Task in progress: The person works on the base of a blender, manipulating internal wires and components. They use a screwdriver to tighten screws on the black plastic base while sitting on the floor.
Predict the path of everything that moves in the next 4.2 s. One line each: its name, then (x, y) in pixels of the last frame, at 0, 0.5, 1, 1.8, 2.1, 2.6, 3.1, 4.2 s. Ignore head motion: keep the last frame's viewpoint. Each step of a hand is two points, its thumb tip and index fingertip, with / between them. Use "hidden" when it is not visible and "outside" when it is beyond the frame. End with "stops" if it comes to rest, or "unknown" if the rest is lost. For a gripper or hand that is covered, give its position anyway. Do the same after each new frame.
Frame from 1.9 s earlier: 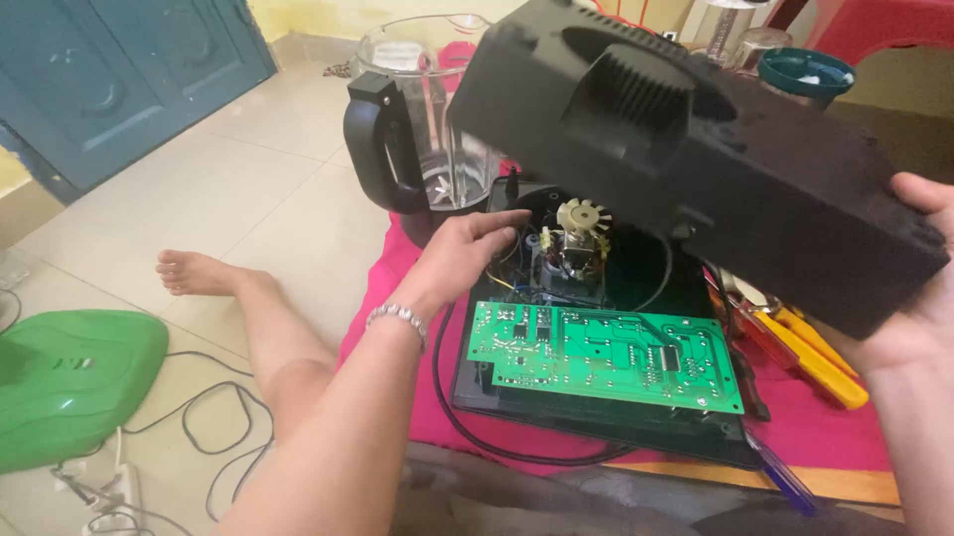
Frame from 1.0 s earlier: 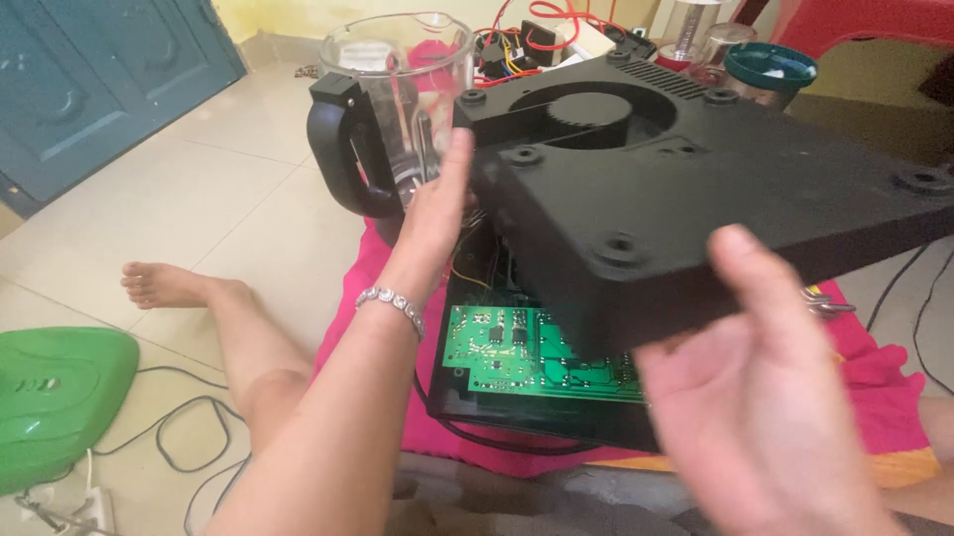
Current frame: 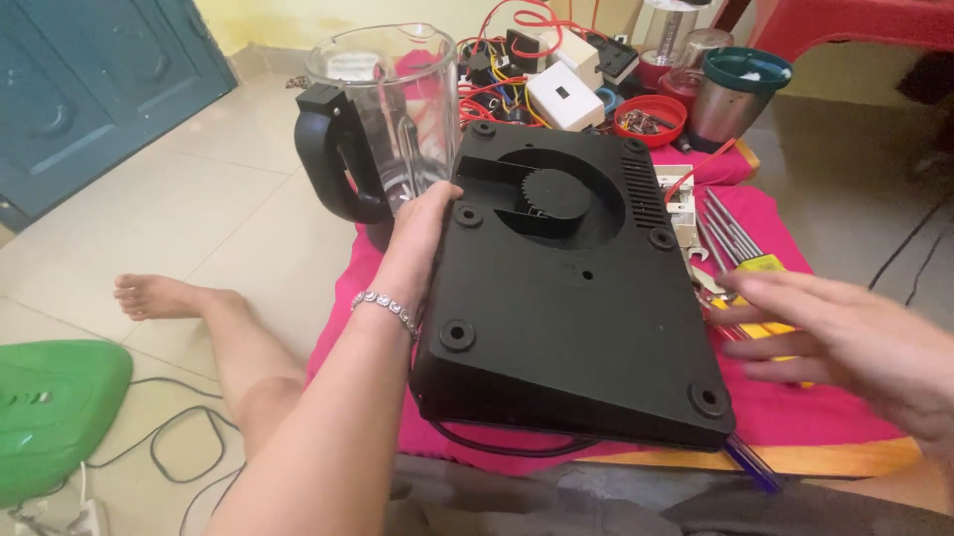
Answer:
black plastic base cover: (569, 290) (571, 291) (571, 291) (573, 290) (575, 286) (579, 289) (586, 288) (601, 274)
black power cord: (462, 441) (462, 441) (462, 441) (462, 441) (395, 406) (367, 406) (360, 406) (351, 393)
left hand: (449, 187)/(464, 209) (446, 197)/(458, 215) (446, 203)/(457, 223) (428, 207)/(449, 221) (427, 261)/(448, 260) (420, 280)/(430, 282) (417, 293)/(425, 292) (401, 282)/(412, 266)
right hand: (747, 284)/(727, 290) (662, 299)/(663, 271) (671, 290)/(669, 266) (679, 287)/(678, 262) (689, 281)/(680, 260) (690, 288)/(677, 270) (706, 279)/(685, 278) (703, 245)/(671, 256)

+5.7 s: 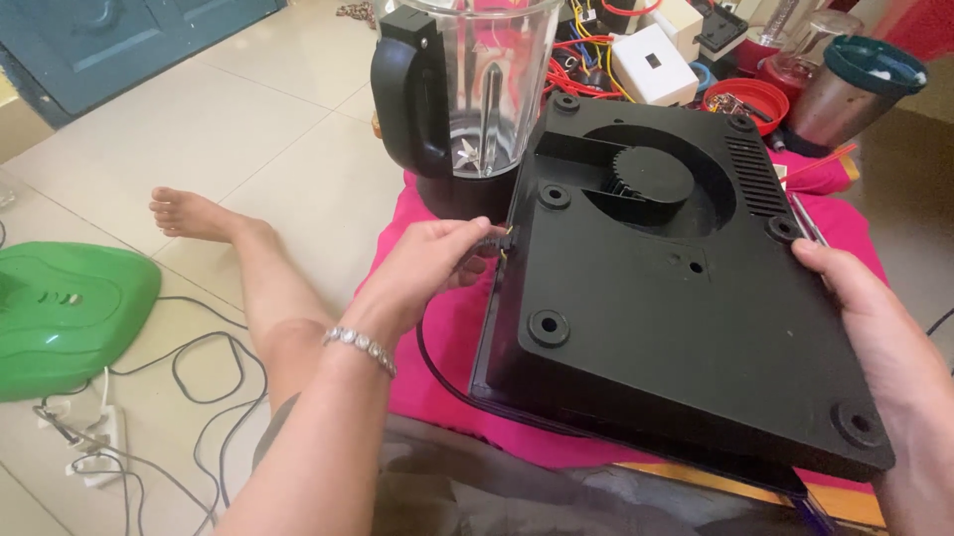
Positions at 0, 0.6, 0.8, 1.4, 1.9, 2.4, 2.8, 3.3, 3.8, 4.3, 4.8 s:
black plastic base cover: (674, 280) (674, 281) (664, 281) (652, 292) (651, 300) (652, 294) (645, 286) (633, 292) stops
black power cord: (431, 365) (428, 353) (459, 385) stops
left hand: (482, 225)/(504, 245) (510, 196)/(526, 207) (520, 157)/(539, 195) (531, 186)/(518, 220) (524, 189)/(525, 221) (523, 189)/(531, 218) (520, 182)/(530, 214) (511, 165)/(520, 197) (527, 164)/(534, 194) (542, 169)/(538, 203) (538, 170)/(524, 203)
right hand: (816, 252)/(772, 275) (816, 259)/(775, 273) (812, 258)/(780, 276) (797, 267)/(762, 291) (787, 272)/(754, 289) (785, 266)/(738, 284) (776, 263)/(725, 284) (756, 203)/(718, 213) (754, 203)/(717, 221) (745, 196)/(713, 209) (761, 198)/(712, 216)

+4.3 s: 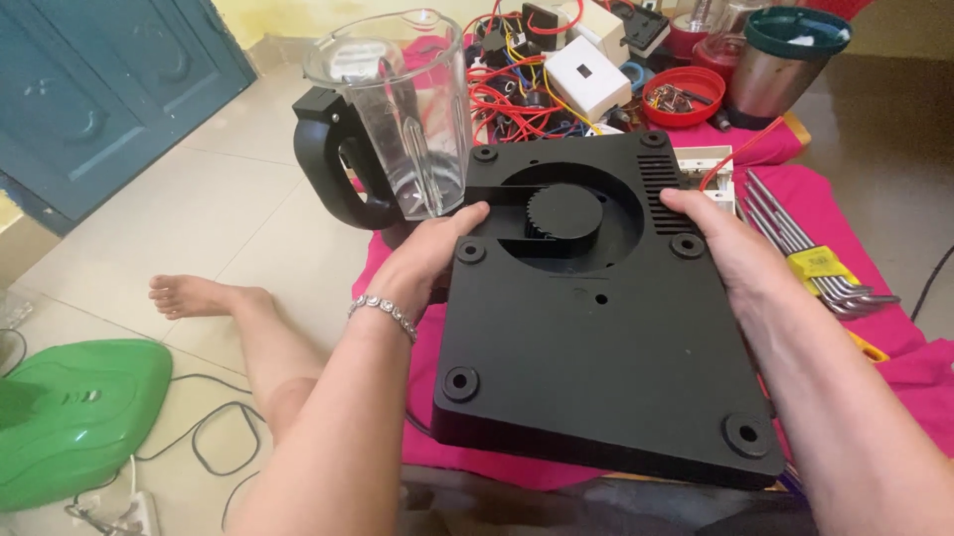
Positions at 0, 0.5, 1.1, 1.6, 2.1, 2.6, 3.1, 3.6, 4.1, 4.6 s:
black plastic base cover: (593, 307) (592, 308) (593, 306) (601, 311) (611, 317) (598, 305) (589, 295) (588, 284) (590, 274) (594, 273)
glass blender jar with black handle: (391, 119) (391, 119) (391, 119) (398, 147) (395, 147) (381, 74) (413, 53) (440, 44) (444, 34) (436, 20)
left hand: (479, 209)/(488, 238) (475, 211)/(476, 240) (460, 209)/(460, 243) (351, 142)/(348, 160) (330, 122)/(357, 152) (301, 11)/(338, 59) outside/(375, 39) outside/(410, 30) outside/(420, 29) outside/(423, 39)
right hand: (677, 197)/(655, 212) (682, 202)/(650, 222) (675, 219)/(650, 234) (688, 214)/(666, 227) (680, 203)/(666, 225) (673, 200)/(649, 227) (671, 201)/(644, 231) (674, 196)/(648, 224) (671, 200)/(652, 232) (675, 205)/(657, 237)

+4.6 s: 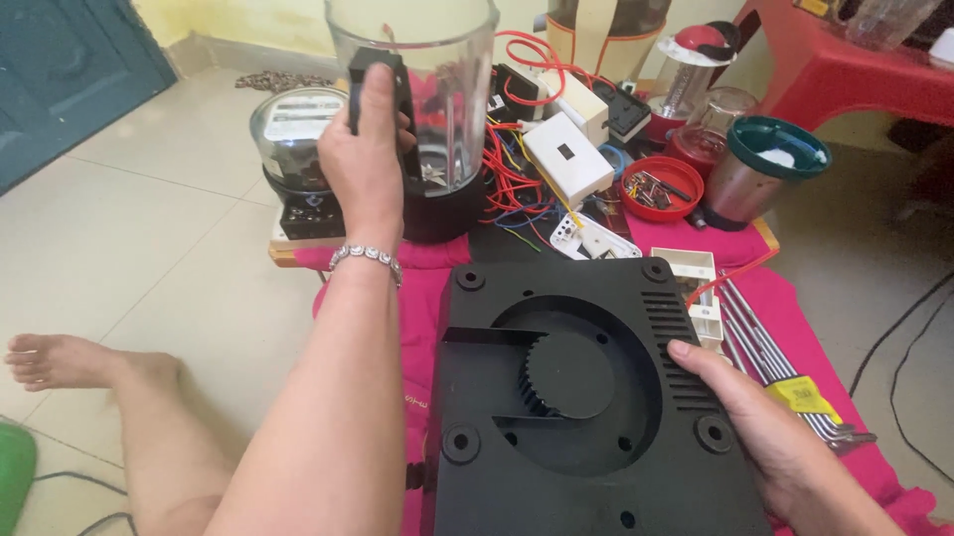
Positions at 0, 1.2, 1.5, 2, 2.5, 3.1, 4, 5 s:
black plastic base cover: (587, 409) (591, 429) (587, 429) (595, 439) (592, 463) (589, 499) (590, 491) (539, 456)
glass blender jar with black handle: (423, 116) (427, 115) (422, 110) (424, 115) (425, 149) stops
left hand: (381, 73)/(401, 121) (434, 188)/(373, 134) (418, 187)/(400, 166) (425, 186)/(392, 155) (412, 350)/(447, 369) (441, 378)/(442, 411) (462, 342)/(461, 387) (345, 465)/(365, 463)
right hand: (685, 348)/(657, 369) (696, 351)/(662, 368) (691, 350)/(657, 365) (692, 354)/(659, 375) (692, 354)/(658, 378) (710, 451)/(675, 471) (732, 535)/outside (674, 374)/(649, 383)

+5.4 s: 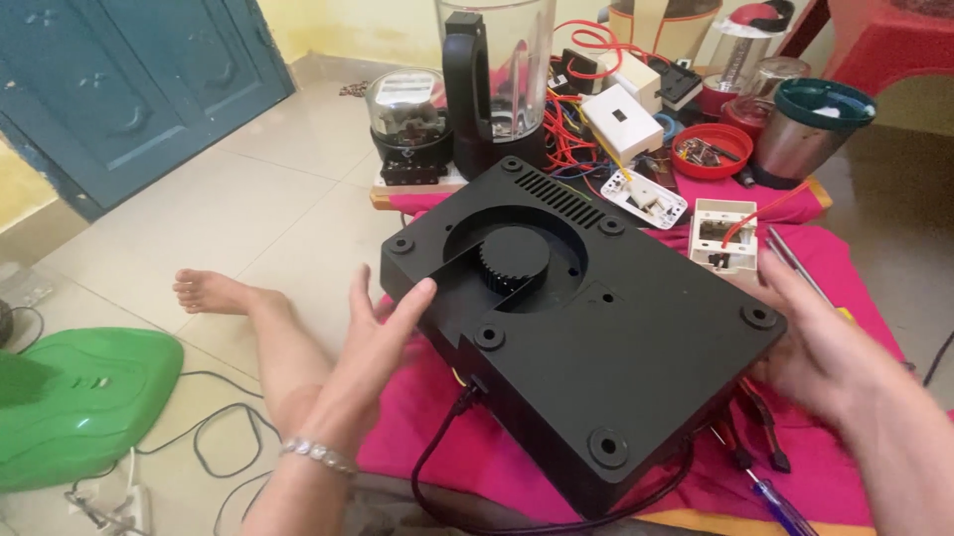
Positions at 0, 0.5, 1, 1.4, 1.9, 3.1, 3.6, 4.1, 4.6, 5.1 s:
black plastic base cover: (578, 320) (573, 327) (564, 303) (577, 278) (579, 293) (572, 295) (571, 276) (578, 254) stops
blender base with motor and circuit board: hidden hidden hidden (525, 404) (529, 412) (598, 388) stops
black power cord: (416, 479) (416, 479) (416, 479) (416, 479) (416, 479) (416, 479) (416, 479) (416, 479) (416, 479) (682, 511)
left hand: (425, 289)/(361, 269) (458, 206)/(434, 226) (405, 240)/(421, 284) (402, 264)/(434, 295) (420, 253)/(442, 272) (392, 263)/(419, 264) (349, 277)/(392, 261) (319, 268)/(378, 243) (536, 402)/(518, 390) (569, 384)/(564, 379)
right hand: (763, 252)/(703, 285) (643, 268)/(596, 280) (697, 288)/(688, 287) (705, 218)/(688, 236) (705, 258)/(685, 275) (671, 349)/(687, 277) (692, 296)/(716, 228) (726, 200)/(708, 213) (731, 186)/(720, 201) (728, 193)/(712, 204)

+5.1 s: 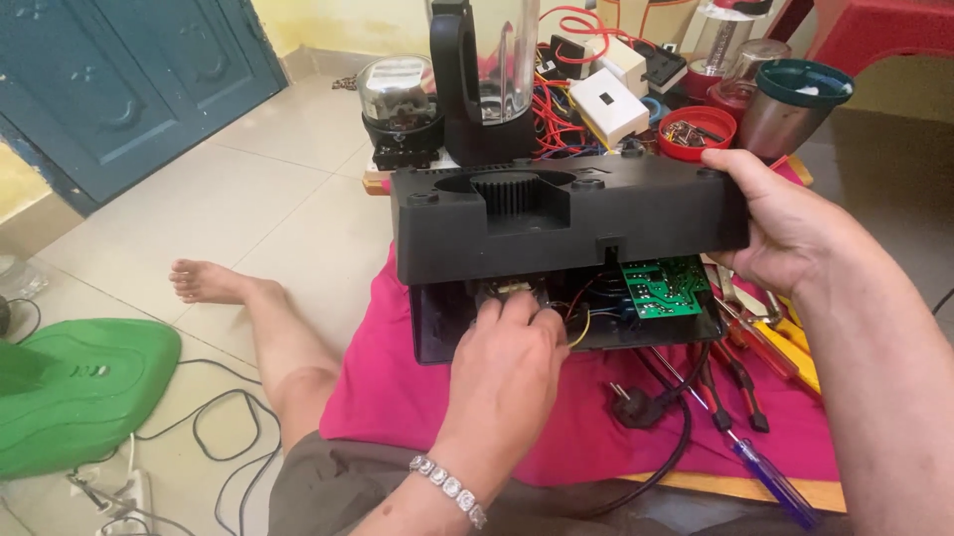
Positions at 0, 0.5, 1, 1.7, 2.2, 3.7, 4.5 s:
black power cord: (668, 465) (670, 462) (669, 457) (668, 462) (666, 466) (585, 358) (607, 344)
left hand: (559, 347)/(554, 343) (549, 313)/(546, 310) (539, 330)/(538, 310) (573, 340)/(533, 348) (495, 383)/(468, 348) (582, 387)/(572, 353) (602, 372)/(601, 332)

